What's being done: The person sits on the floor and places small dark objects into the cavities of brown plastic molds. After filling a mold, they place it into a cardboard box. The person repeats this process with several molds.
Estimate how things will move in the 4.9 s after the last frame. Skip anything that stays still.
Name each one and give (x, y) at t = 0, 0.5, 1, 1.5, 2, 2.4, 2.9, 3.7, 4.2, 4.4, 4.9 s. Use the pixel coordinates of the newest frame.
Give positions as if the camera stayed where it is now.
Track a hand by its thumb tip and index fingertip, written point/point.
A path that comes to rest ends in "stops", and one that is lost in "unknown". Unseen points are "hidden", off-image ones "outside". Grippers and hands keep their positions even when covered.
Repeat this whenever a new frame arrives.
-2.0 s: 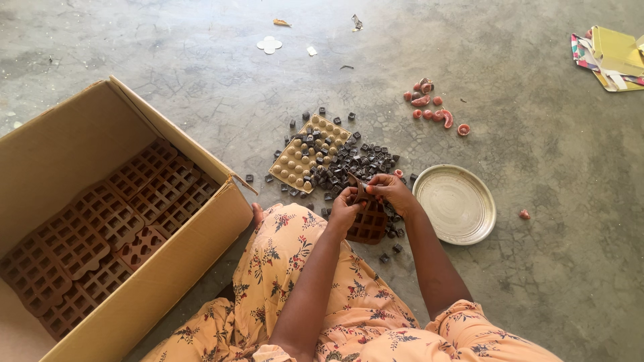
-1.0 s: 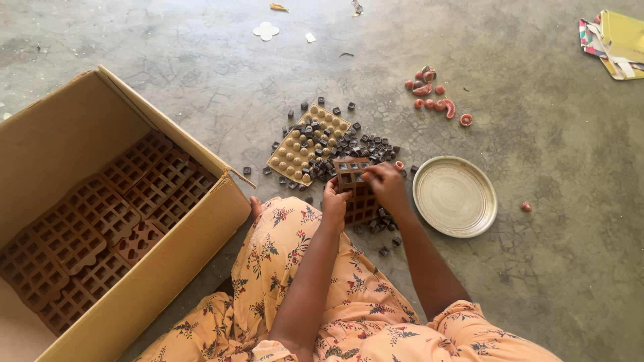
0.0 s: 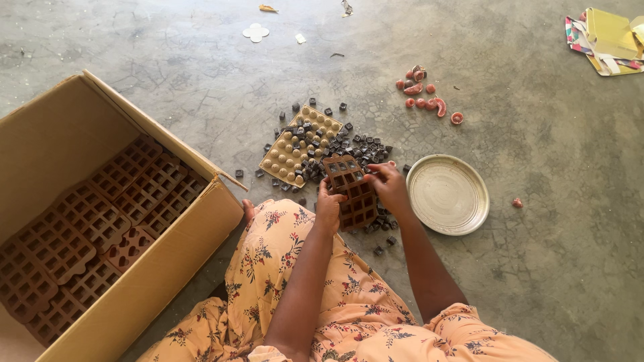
left hand: (344, 198)/(334, 176) (347, 199)/(341, 177) (345, 199)/(337, 174) (347, 202)/(337, 170) (348, 201)/(346, 173) (349, 204)/(339, 171) (348, 203)/(346, 175) (347, 205)/(351, 180) (345, 204)/(339, 173) stops
right hand: (366, 175)/(370, 165) (361, 179)/(363, 172) (376, 173)/(371, 167) (347, 176)/(347, 167) (341, 177)/(345, 165) (365, 165)/(363, 155) (346, 178)/(350, 164) (362, 174)/(357, 168) (368, 170)/(371, 159) (354, 181)/(358, 165) (368, 171)/(363, 168)

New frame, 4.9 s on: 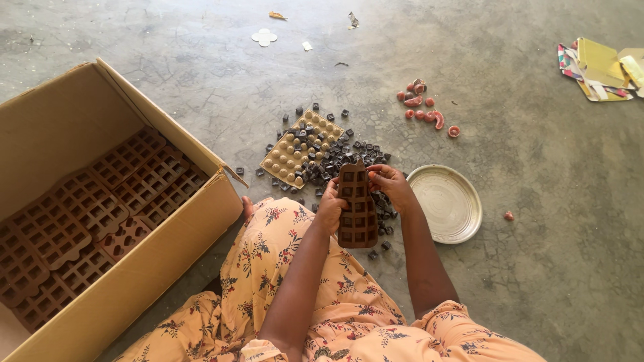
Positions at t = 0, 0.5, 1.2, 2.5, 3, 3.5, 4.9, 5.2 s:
brown silicone mold with square cavities: (356, 205) (354, 197) (343, 186) (121, 205) (114, 233) (88, 288) (120, 284) (103, 292)
left hand: (348, 207)/(347, 178) (345, 203)/(339, 177) (322, 203)/(301, 176) (46, 315)/(42, 291) (51, 321)/(52, 301) outside outside outside
right hand: (372, 174)/(367, 171) (383, 165)/(379, 161) (355, 173)/(348, 166) (102, 194)/(102, 192) (94, 224)/(94, 222) (76, 283)/(67, 275) (141, 286)/(131, 291) (121, 300)/(104, 309)

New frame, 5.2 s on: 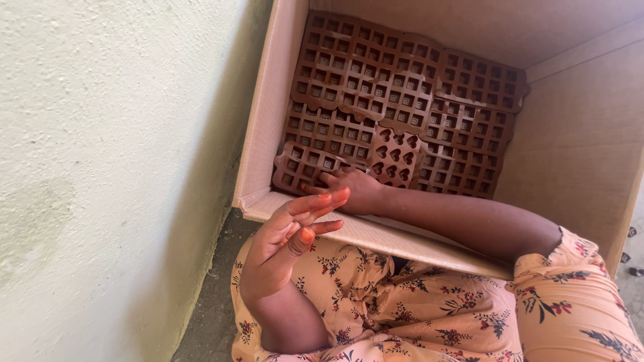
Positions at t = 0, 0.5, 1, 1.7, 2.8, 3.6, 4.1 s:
tan silicone mold with round cavities: (565, 271) (565, 271) (565, 271) (565, 271) (565, 271) (569, 260) outside
left hand: (306, 235)/(325, 198) (303, 235)/(322, 199) (319, 241)/(328, 199) (367, 193)/(337, 163) (548, 310)/(548, 298) (547, 303)/(549, 292) (550, 303)/(553, 291)
right hand: (326, 204)/(308, 188) (334, 205)/(309, 186) (331, 198)/(311, 173) outside (512, 289)/(517, 283) (544, 252)/(539, 249) outside

